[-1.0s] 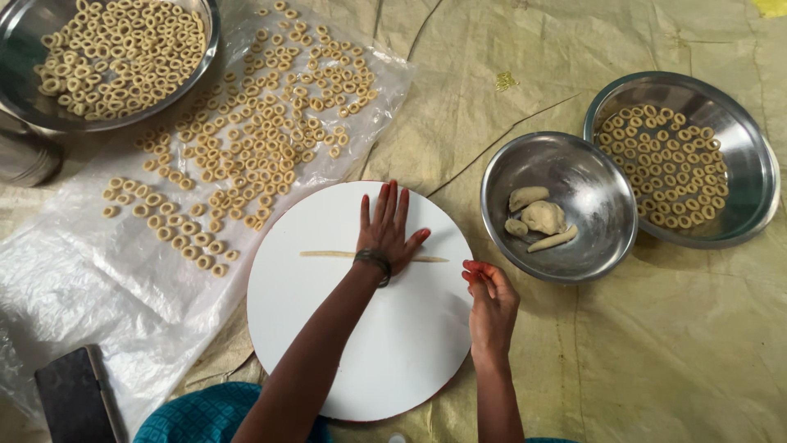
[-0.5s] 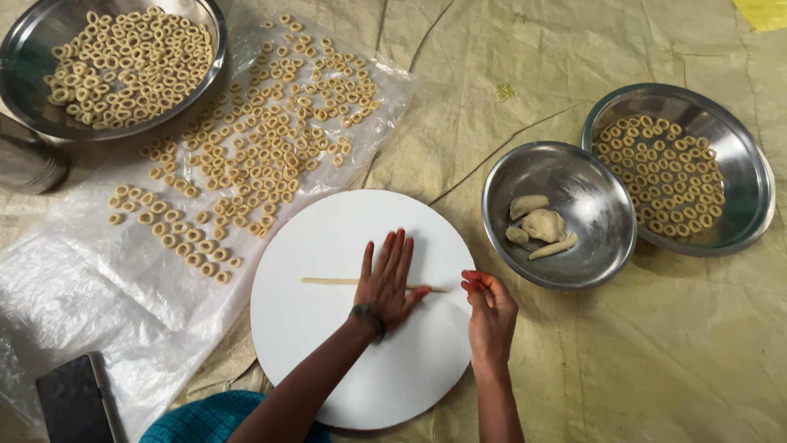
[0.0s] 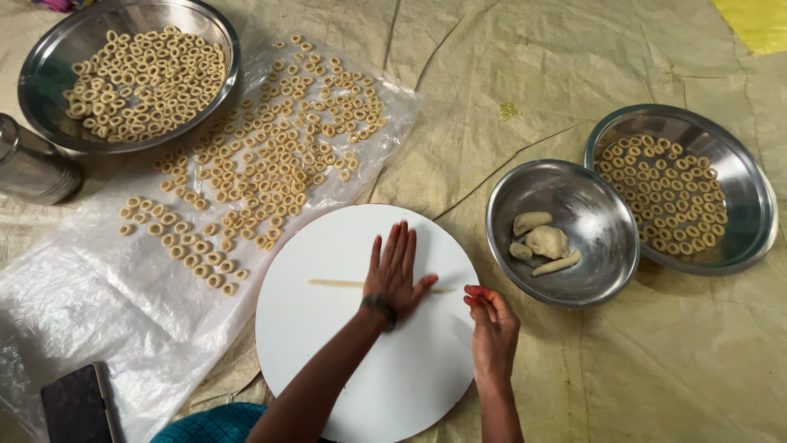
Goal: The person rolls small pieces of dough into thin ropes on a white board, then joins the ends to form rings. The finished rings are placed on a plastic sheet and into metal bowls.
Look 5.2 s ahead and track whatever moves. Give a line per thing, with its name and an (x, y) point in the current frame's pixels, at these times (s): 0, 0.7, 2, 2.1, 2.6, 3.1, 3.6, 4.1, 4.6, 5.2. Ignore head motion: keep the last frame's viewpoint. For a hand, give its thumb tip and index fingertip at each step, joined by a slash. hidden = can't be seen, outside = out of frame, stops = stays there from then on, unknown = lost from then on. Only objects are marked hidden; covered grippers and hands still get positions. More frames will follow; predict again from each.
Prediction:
thin rope of dough: (384, 287) (384, 275) (386, 305) (384, 314) (385, 280) (382, 321) (388, 271) (386, 324) (387, 279) (389, 324)
left hand: (435, 276)/(408, 231) (433, 243)/(405, 203) (418, 312)/(391, 263) (417, 331)/(392, 280) (414, 243)/(385, 205) (391, 332)/(364, 282) (399, 228)/(365, 195) (398, 335)/(372, 286) (388, 231)/(354, 198) (372, 327)/(350, 279)
right hand: (477, 302)/(470, 292) (474, 305)/(468, 293) (466, 303)/(459, 295) (464, 303)/(458, 295) (464, 306)/(459, 297) (460, 306)/(455, 297) (460, 306)/(455, 299) stops

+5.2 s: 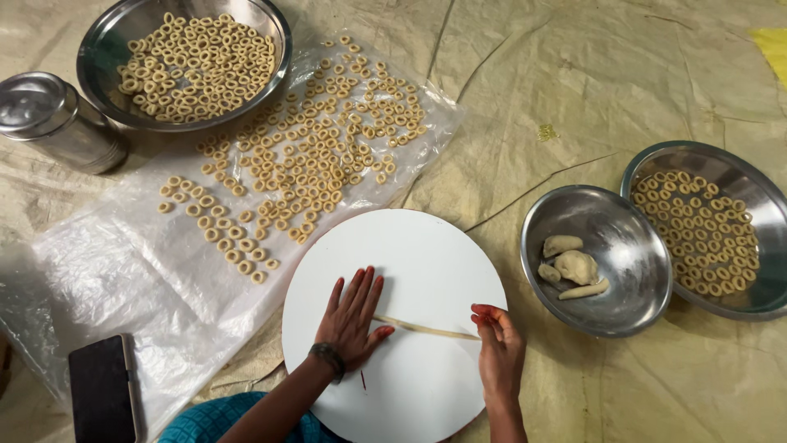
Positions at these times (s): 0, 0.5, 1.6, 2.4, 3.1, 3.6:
thin rope of dough: (409, 326) (412, 280) (412, 293) (414, 278) (410, 303) (409, 293)
left hand: (393, 327)/(376, 277) (403, 238)/(382, 198) (400, 264)/(383, 222) (401, 232)/(379, 190) (396, 280)/(376, 237) (402, 274)/(387, 227)

